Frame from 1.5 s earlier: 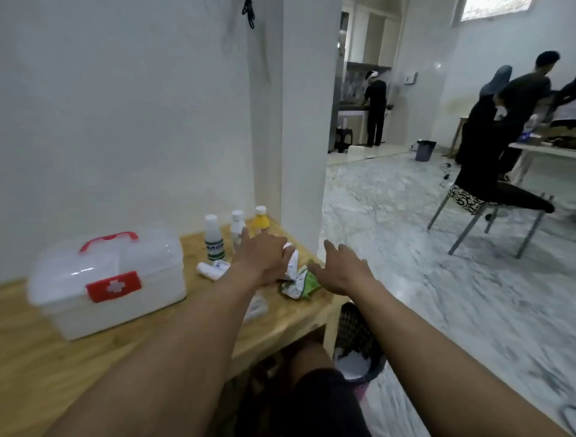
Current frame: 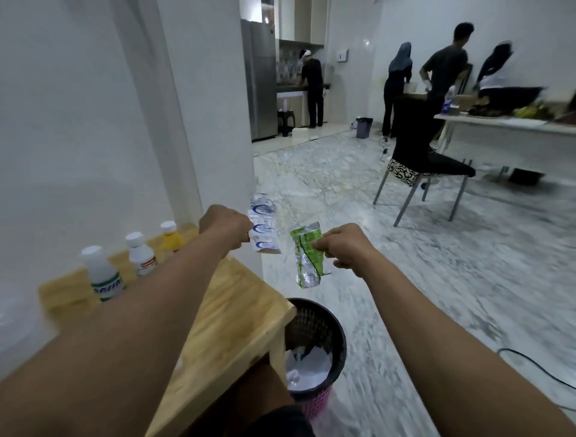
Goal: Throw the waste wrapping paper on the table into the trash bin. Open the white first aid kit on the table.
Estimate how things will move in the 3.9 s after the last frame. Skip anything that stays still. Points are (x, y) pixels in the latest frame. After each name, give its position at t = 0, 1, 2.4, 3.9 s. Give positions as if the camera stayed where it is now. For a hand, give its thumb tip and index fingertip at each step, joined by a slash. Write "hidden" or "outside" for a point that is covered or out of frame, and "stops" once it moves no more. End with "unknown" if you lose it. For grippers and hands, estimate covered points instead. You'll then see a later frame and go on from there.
white and blue wrapper: (264, 225) (292, 275) (297, 367) hidden
green and silver wrapper: (308, 255) (315, 307) (313, 373) hidden
left hand: (248, 228)/(247, 227) (289, 264)/(286, 265) (257, 219)/(255, 199) outside
right hand: (313, 243)/(320, 249) (325, 301)/(323, 304) (301, 225)/(301, 212) outside

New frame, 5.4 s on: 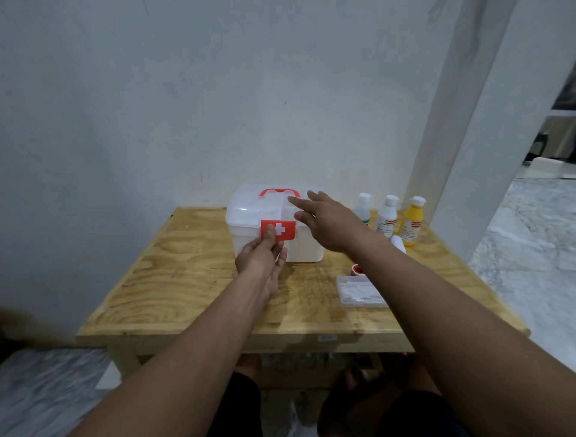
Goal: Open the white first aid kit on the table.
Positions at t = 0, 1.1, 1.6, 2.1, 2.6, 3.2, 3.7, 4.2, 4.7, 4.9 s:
white first aid kit with red latch: (275, 225) (278, 225) (275, 229) (278, 228) (281, 218) (276, 229) (274, 242) (279, 246) stops
left hand: (274, 227)/(274, 233) (242, 202)/(251, 226) (238, 202)/(235, 189) (227, 190)/(232, 174) (239, 144)/(243, 157) (235, 172)/(235, 162) (236, 202)/(235, 208) (247, 204)/(233, 199) (267, 201)/(259, 198) (303, 234)/(292, 214)
right hand: (299, 211)/(292, 193) (288, 216)/(291, 193) (286, 209)/(288, 193) (288, 163)/(294, 171) (308, 133)/(325, 133) (316, 209)/(324, 186) (313, 212)/(314, 214) (309, 219)/(320, 204) (324, 220)/(332, 213) (349, 258)/(351, 255)

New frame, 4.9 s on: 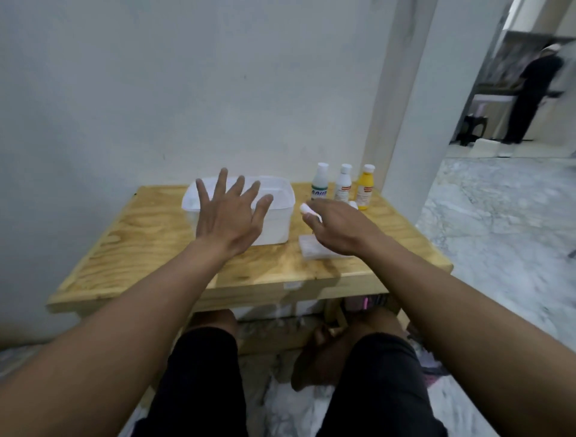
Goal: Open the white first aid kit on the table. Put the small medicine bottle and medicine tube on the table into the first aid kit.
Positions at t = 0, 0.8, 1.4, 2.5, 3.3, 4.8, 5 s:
flat clear plastic case: (320, 247) (318, 254) (322, 199) (271, 205) hidden hidden hidden
left hand: (266, 195)/(256, 180) (265, 211)/(258, 190) (237, 173)/(227, 148) (223, 182)/(210, 170) (221, 184)/(211, 173) (336, 227)/(332, 203) (337, 242)/(332, 221)
right hand: (307, 214)/(310, 215) (328, 267)/(316, 244) (328, 211)/(329, 183) (245, 204)/(265, 190) (255, 211)/(260, 206) (364, 206)/(351, 192) (357, 220)/(350, 202)

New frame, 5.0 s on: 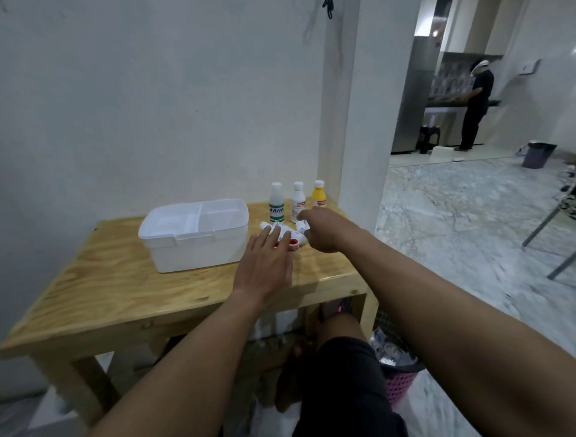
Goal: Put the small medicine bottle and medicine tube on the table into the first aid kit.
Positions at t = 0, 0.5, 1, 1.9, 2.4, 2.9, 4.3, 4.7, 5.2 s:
red and white tape roll: (277, 245) (277, 245) (285, 252) (167, 208) (151, 224) (153, 231) hidden (152, 234) (152, 234)
red and white tape roll: (293, 244) (293, 245) (306, 248) (213, 201) (174, 214) (170, 224) (170, 228) stops
left hand: (288, 254)/(285, 235) (285, 254)/(278, 245) (287, 249)/(281, 248) (168, 210)/(167, 210) (157, 221)/(148, 218) (152, 226)/(143, 216) (161, 222)/(138, 206) (252, 203)/(243, 177) (303, 219)/(298, 223)
right hand: (307, 232)/(300, 216) (298, 248)/(294, 244) (300, 250)/(306, 245) (207, 205)/(211, 199) (166, 218)/(174, 208) (163, 227)/(170, 217) (200, 201)/(202, 194) (280, 198)/(277, 190) (317, 220)/(316, 213)

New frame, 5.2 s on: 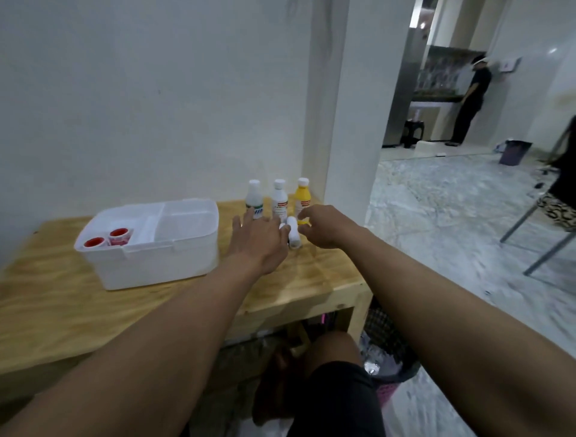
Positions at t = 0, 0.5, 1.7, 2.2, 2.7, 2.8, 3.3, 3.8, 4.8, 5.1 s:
white wrapped gauze roll: (281, 232) (285, 230) (234, 173) (124, 198) (119, 220) (120, 221) (115, 221) (111, 221) stops
white wrapped gauze roll: (293, 232) (295, 233) (266, 190) (168, 199) (144, 230) stops
white wrapped gauze roll: (272, 239) (272, 239) (272, 239) (272, 239) (272, 239) (272, 239) (272, 239) (272, 239) (272, 236) (287, 238)
left hand: (284, 225)/(279, 228) (279, 225)/(280, 231) (237, 171)/(225, 185) (123, 203)/(104, 202) (109, 215)/(91, 212) (109, 216)/(91, 214) (124, 187)/(120, 196) (240, 202)/(234, 194) (264, 248)/(261, 236) (267, 245)/(259, 234)
right hand: (300, 225)/(300, 216) (299, 228)/(293, 226) (268, 199)/(277, 196) (164, 203)/(181, 200) (137, 219)/(152, 217) (140, 221)/(154, 218) (181, 196)/(190, 193) (266, 216)/(273, 213) (284, 243)/(281, 221) (294, 238)/(303, 241)

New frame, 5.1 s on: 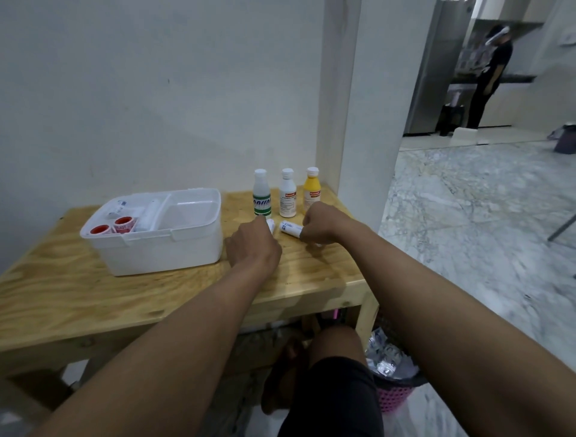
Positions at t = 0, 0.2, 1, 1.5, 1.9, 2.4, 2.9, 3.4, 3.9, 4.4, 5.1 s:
white wrapped gauze roll: (269, 227) (276, 220) (168, 163) (171, 192) (179, 210) (180, 222) (178, 223) (176, 224) (187, 221) (192, 221) (184, 221)
white wrapped gauze roll: (292, 230) (301, 220) (205, 161) (199, 192) (202, 208) (201, 217) stops
left hand: (270, 237)/(262, 226) (274, 232)/(262, 216) (158, 157)/(162, 151) (164, 175)/(160, 163) (174, 205)/(172, 192) (178, 223)/(173, 212) (184, 210)/(177, 212) (166, 214)/(173, 213) (177, 208)/(176, 209) (181, 203)/(173, 212) (173, 210)/(176, 211)
right hand: (298, 231)/(309, 234) (300, 217)/(319, 226) (204, 167)/(200, 162) (191, 192)/(190, 181) (194, 205)/(189, 193) (195, 213)/(191, 214) (190, 213)/(193, 217) (191, 214)/(191, 218) (193, 212)/(195, 215) (190, 210)/(197, 213) (194, 213)/(197, 214)

